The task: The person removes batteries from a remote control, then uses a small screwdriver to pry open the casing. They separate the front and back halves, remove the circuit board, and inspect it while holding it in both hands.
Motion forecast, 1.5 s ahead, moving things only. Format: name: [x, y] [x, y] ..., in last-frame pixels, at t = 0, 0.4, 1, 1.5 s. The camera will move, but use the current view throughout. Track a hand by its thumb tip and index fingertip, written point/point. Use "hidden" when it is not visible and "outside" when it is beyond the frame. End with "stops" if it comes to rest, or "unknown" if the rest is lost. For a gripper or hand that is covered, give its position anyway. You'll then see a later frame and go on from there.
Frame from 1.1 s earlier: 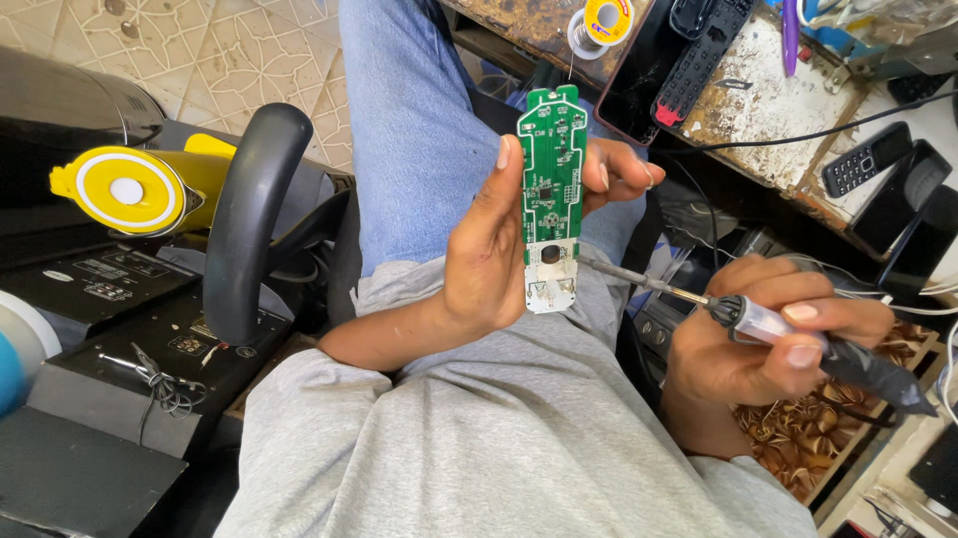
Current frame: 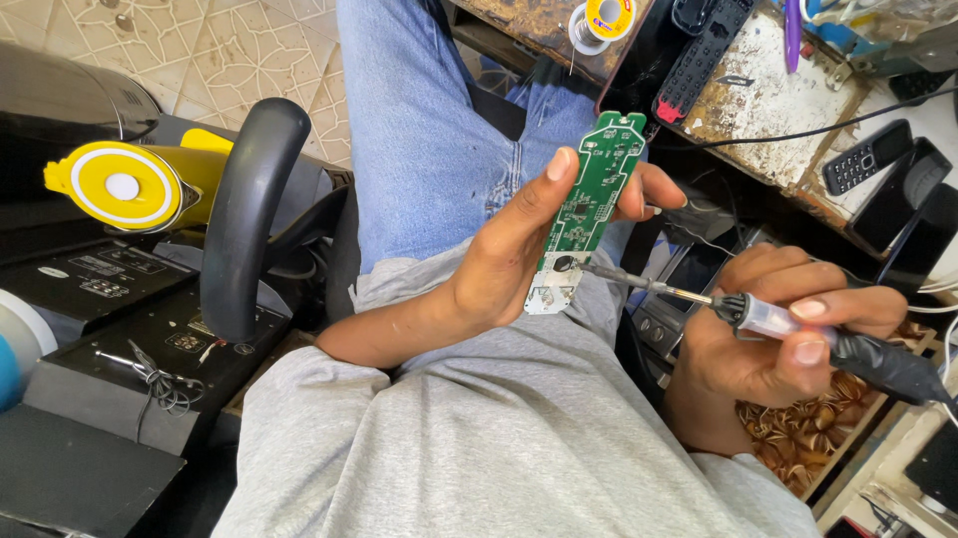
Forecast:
right hand: [817, 344]/[809, 319] [807, 358]/[815, 336] stops

